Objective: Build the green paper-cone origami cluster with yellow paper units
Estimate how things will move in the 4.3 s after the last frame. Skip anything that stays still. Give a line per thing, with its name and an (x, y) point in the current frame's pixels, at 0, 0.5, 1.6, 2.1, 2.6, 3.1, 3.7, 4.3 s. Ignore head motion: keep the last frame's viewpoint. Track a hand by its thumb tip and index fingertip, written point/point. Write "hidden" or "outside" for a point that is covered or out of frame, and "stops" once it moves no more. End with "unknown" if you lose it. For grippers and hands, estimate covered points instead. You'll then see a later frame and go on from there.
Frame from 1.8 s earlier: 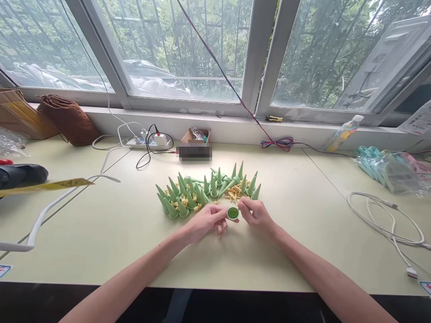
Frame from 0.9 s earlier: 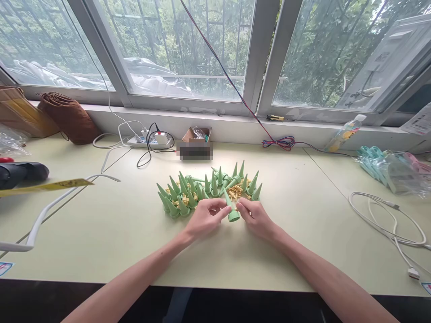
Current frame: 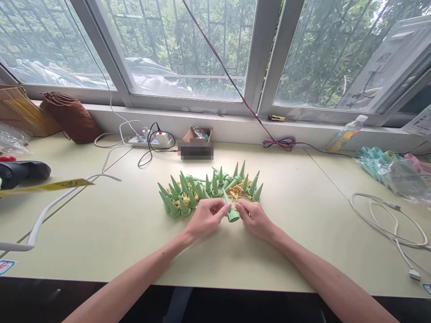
green paper cone: (232, 211) (231, 211) (231, 209) (231, 205) (233, 200) (233, 205) (233, 208) (235, 201)
left hand: (232, 206)/(227, 218) (232, 206)/(226, 218) (234, 210)/(231, 213) (235, 211)/(235, 212) (232, 205)/(230, 199) (231, 201)/(234, 219) (234, 210)/(234, 207) (225, 194)/(231, 217)
right hand: (237, 204)/(245, 215) (236, 205)/(245, 215) (237, 205)/(242, 217) (238, 203)/(242, 217) (240, 200)/(242, 209) (240, 203)/(242, 213) (240, 202)/(244, 215) (243, 198)/(246, 211)

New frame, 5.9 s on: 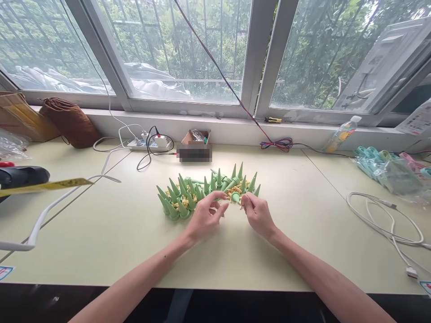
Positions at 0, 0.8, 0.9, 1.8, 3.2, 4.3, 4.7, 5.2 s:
green paper cone: (236, 198) (232, 213) (232, 212) (228, 213) (224, 213) (224, 206) (225, 213) (224, 212)
left hand: (229, 203)/(229, 199) (236, 215)/(235, 215) (236, 215)/(236, 213) (232, 208)/(233, 198) (229, 209)/(228, 199) (235, 226)/(232, 234) (222, 205)/(225, 201) (215, 205)/(222, 197)
right hand: (243, 196)/(244, 209) (237, 203)/(242, 216) (236, 203)/(242, 216) (233, 205)/(237, 220) (242, 194)/(246, 207) (236, 201)/(230, 195) (236, 201)/(230, 197) (236, 202)/(231, 199)

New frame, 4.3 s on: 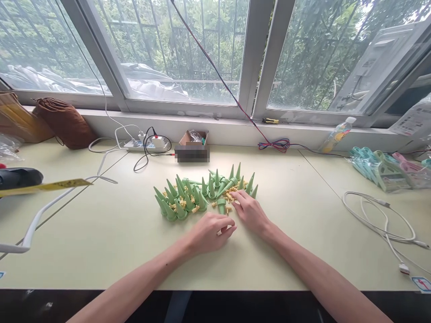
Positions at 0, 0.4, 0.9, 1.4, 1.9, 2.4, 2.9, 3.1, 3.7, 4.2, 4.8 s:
green paper cone: (222, 207) (223, 213) (222, 213) (223, 218) (223, 219) (222, 214) (222, 211) stops
left hand: (233, 226)/(230, 235) (220, 206)/(223, 201) (213, 206)/(220, 198) (224, 207)/(230, 203) (227, 209)/(233, 205) (228, 210)/(233, 203) (226, 211)/(230, 202) (226, 213)/(230, 203) (224, 212)/(229, 204) stops
right hand: (234, 202)/(228, 195) (234, 202)/(228, 197) (234, 203)/(229, 199) (232, 207)/(227, 207) (228, 212)/(227, 210) (232, 205)/(230, 206) (236, 200)/(236, 202) (236, 200)/(236, 203) (236, 200)/(232, 201) (236, 201)/(234, 202) (233, 203)/(231, 205)

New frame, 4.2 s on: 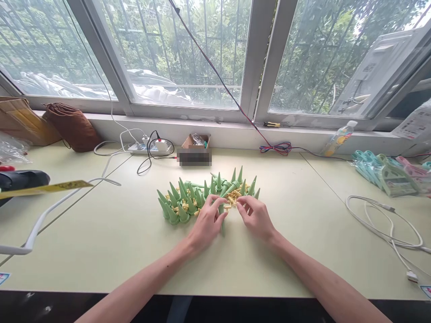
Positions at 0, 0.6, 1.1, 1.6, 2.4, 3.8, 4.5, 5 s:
right hand: (238, 204)/(236, 205) (236, 206)/(233, 208) (233, 209)/(231, 209) (232, 210)/(230, 209) (232, 210)/(231, 216) (232, 211)/(230, 212) (234, 208)/(241, 222) (232, 212)/(232, 214)

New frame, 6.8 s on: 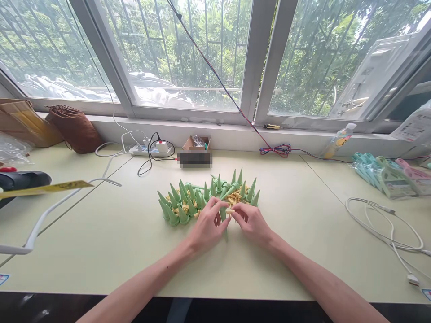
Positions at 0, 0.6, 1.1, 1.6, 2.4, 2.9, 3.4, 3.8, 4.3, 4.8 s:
right hand: (232, 212)/(231, 216) (232, 211)/(231, 217) (232, 213)/(231, 217) (232, 213)/(232, 220) (232, 213)/(233, 222) stops

